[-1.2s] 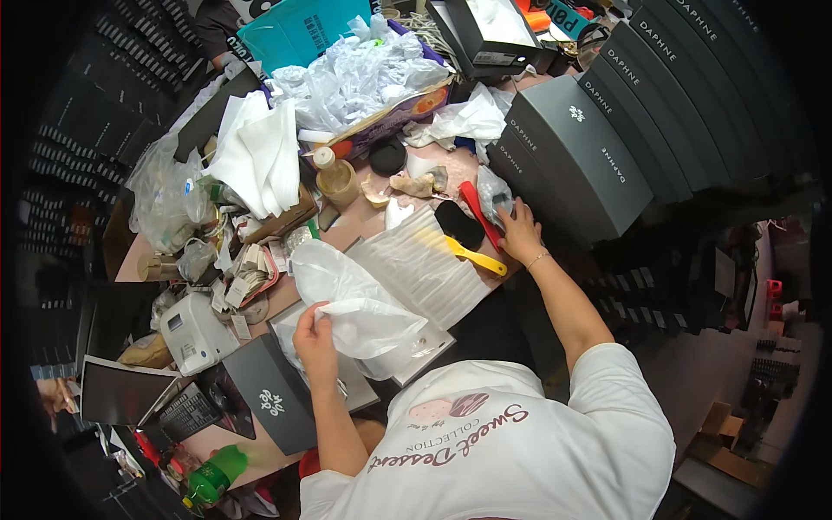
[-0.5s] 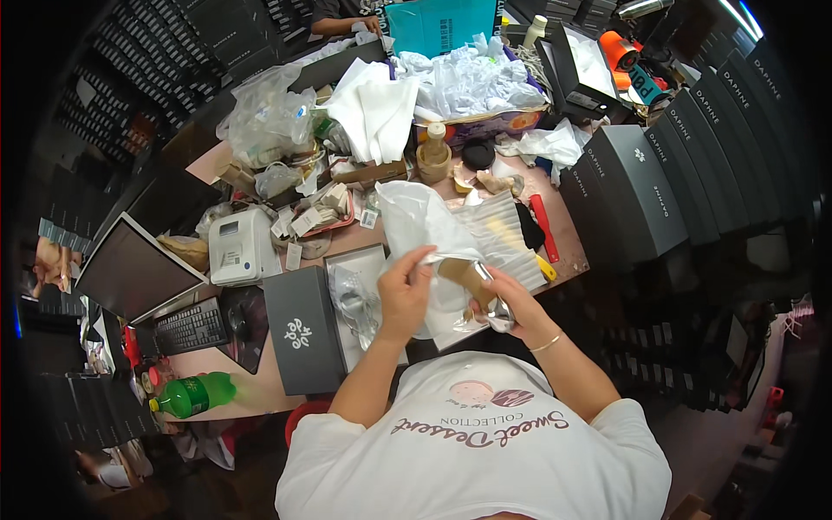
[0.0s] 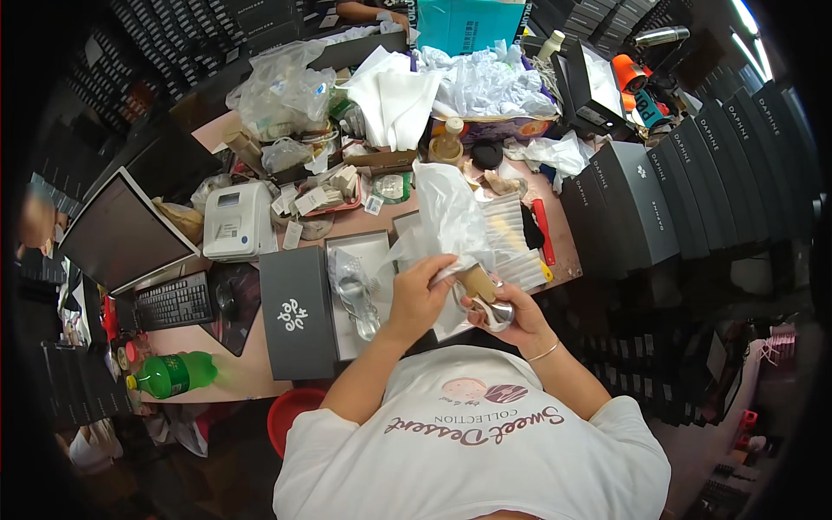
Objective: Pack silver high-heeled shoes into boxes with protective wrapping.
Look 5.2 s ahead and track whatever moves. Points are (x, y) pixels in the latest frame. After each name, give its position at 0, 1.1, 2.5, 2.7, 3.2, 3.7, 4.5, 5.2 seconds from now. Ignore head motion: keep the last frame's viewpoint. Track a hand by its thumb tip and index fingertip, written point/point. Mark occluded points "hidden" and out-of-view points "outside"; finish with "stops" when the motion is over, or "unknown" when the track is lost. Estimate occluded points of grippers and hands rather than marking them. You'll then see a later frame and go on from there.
silver high-heeled shoe: (354, 294) (354, 294) (354, 294) (354, 294) (354, 294) (354, 287) (355, 277) (441, 297)
white translucent shoe bag: (446, 226) (371, 240) (429, 258) stops
white translucent shoe bag: (558, 155) (558, 155) (558, 155) (559, 150) (544, 148) (395, 281) (338, 317) (396, 263)
striped tissue paper sheet: (506, 240) (506, 240) (468, 258) (472, 254) (484, 245) stops
left hand: (451, 277)/(451, 258) (371, 244)/(355, 234) (443, 307)/(439, 291) (460, 295)/(454, 285) (466, 256)/(453, 237) (342, 291)/(345, 282) (296, 303)/(297, 296) (370, 271)/(371, 259)
right hand: (493, 284)/(473, 276) (465, 297)/(441, 302) (483, 259)/(481, 254) (547, 175)/(545, 165) (528, 180)/(531, 177) (398, 358)/(395, 351) (387, 309)/(374, 279) (464, 289)/(437, 282)

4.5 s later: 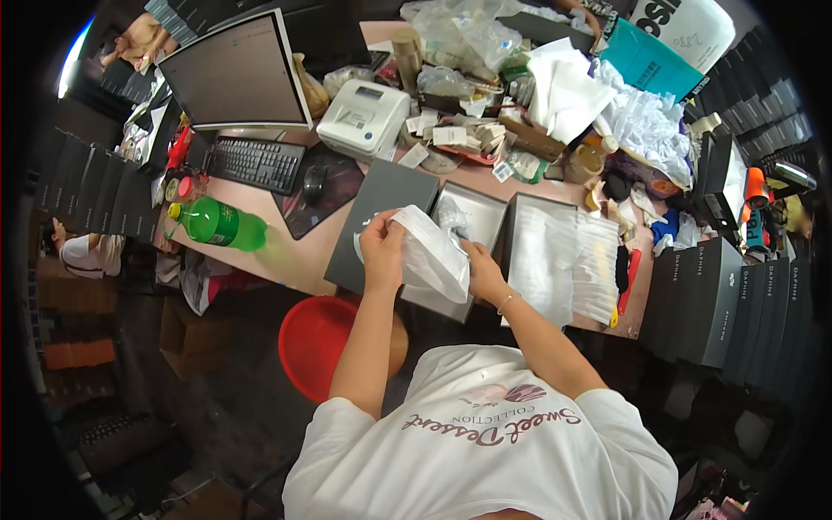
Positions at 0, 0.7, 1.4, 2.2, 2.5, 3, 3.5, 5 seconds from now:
silver high-heeled shoe: (454, 226) (537, 285) hidden hidden hidden hidden hidden hidden
white translucent shoe bag: (428, 253) (514, 233) (539, 229) (498, 249) (495, 259) (516, 270) (532, 239) hidden
striped tissue paper sheet: (572, 264) (572, 264) (572, 264) (572, 264) (572, 264) (572, 264) (572, 264) (564, 241)
gray shoebox lid with white interior: (459, 250) (459, 250) (459, 250) (459, 250) (459, 250) (459, 250) (459, 250) (637, 311)
left hand: (394, 220)/(398, 214) (488, 227)/(492, 217) (527, 268)/(536, 257) (443, 237)/(461, 235) (465, 270)/(461, 249) (498, 251)/(511, 217) (514, 276)/(513, 264) (553, 286)/(538, 273)
right hand: (465, 271)/(467, 238) (558, 289)/(535, 271) (516, 255)/(512, 237) (471, 291)/(470, 267) (473, 305)/(469, 290) (529, 325)/(553, 272) (536, 283)/(552, 255) (633, 314)/(617, 305)

